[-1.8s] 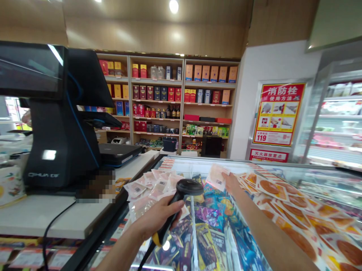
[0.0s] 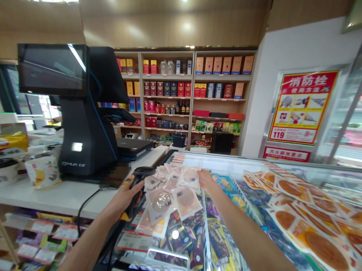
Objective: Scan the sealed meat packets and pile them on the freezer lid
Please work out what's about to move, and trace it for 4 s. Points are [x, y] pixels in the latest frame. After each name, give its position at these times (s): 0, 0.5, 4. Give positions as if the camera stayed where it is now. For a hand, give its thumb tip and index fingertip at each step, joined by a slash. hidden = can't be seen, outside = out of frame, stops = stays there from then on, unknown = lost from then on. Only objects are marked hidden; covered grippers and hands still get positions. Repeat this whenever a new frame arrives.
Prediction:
black and yellow barcode scanner: [137, 186] [149, 184] [143, 179]
sealed meat packet: [210, 176] [192, 178] [192, 178]
left hand: [146, 181]/[142, 192] [156, 182]/[152, 195] [153, 176]/[151, 184]

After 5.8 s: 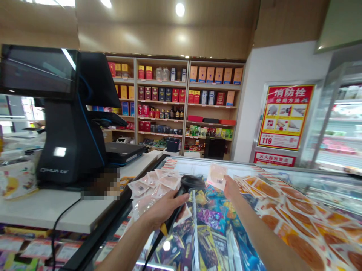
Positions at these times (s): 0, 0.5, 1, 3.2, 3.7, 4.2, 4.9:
black and yellow barcode scanner: [182, 196] [159, 187] [125, 189] [198, 199] [164, 186] [130, 188] [167, 187]
sealed meat packet: hidden hidden hidden [228, 181] [211, 181] [178, 185] [184, 186]
left hand: [190, 194]/[185, 205] [166, 184]/[162, 193] [135, 184]/[130, 196] [205, 197]/[200, 210] [171, 183]/[167, 193] [141, 184]/[136, 195] [175, 184]/[170, 194]

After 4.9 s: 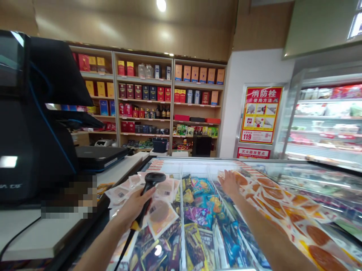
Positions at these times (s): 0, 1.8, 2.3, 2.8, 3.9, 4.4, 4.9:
black and yellow barcode scanner: [148, 191] [175, 194] [107, 196] [103, 198] [181, 192] [181, 191] [175, 190]
sealed meat packet: [227, 178] [203, 177] [184, 181] [161, 185] [163, 183] hidden hidden
left hand: [157, 187]/[152, 198] [184, 192]/[179, 201] [119, 191]/[114, 203] [114, 193]/[109, 206] [189, 192]/[184, 201] [189, 191]/[184, 199] [183, 189]/[178, 199]
right hand: [221, 177]/[225, 171] [211, 176]/[208, 175] unknown

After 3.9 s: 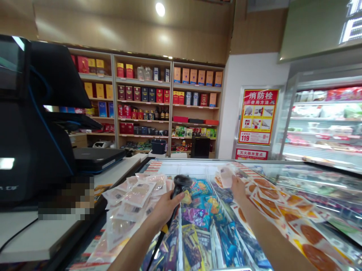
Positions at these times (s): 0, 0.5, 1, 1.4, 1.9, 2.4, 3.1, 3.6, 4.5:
black and yellow barcode scanner: [178, 193] [177, 192] [172, 191] [166, 190] [164, 189] [163, 188] [110, 190] [94, 198] hidden
sealed meat packet: hidden [211, 180] [206, 181] [205, 180] [201, 181] [201, 181] [173, 181] [158, 185] [157, 183]
left hand: [185, 193]/[181, 202] [185, 192]/[180, 200] [179, 190]/[174, 199] [174, 187]/[169, 195] [171, 185]/[168, 193] [170, 185]/[166, 194] [121, 185]/[115, 196] [108, 191]/[102, 204] unknown

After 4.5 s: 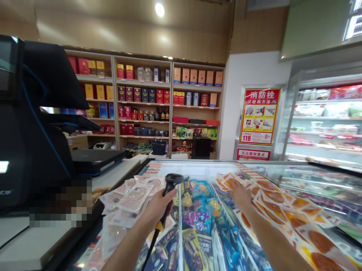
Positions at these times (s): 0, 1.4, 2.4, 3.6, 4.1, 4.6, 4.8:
black and yellow barcode scanner: hidden [172, 197] [170, 202] [81, 209] [126, 196] [167, 194] [168, 196]
sealed meat packet: [231, 183] [210, 177] [209, 191] [152, 187] stops
right hand: [233, 190]/[230, 181] [220, 174]/[218, 174] [214, 179]/[214, 184] [167, 179]/[163, 181] [205, 178]/[209, 174] [227, 188]/[227, 180] [225, 187]/[228, 180]

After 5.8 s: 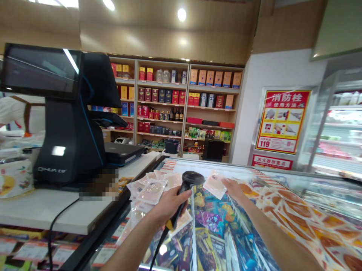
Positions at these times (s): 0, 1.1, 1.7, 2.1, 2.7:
black and yellow barcode scanner: [186, 190] [178, 189] [190, 192] [191, 190] [183, 190]
sealed meat packet: [215, 184] [218, 196] [221, 184] [219, 183] [211, 196]
left hand: [192, 191]/[187, 198] [184, 190]/[179, 198] [195, 193]/[190, 202] [197, 191]/[192, 199] [188, 189]/[184, 198]
right hand: [222, 180]/[219, 183] [226, 199]/[224, 194] [221, 190]/[226, 185] [219, 189]/[223, 184] [220, 192]/[227, 200]

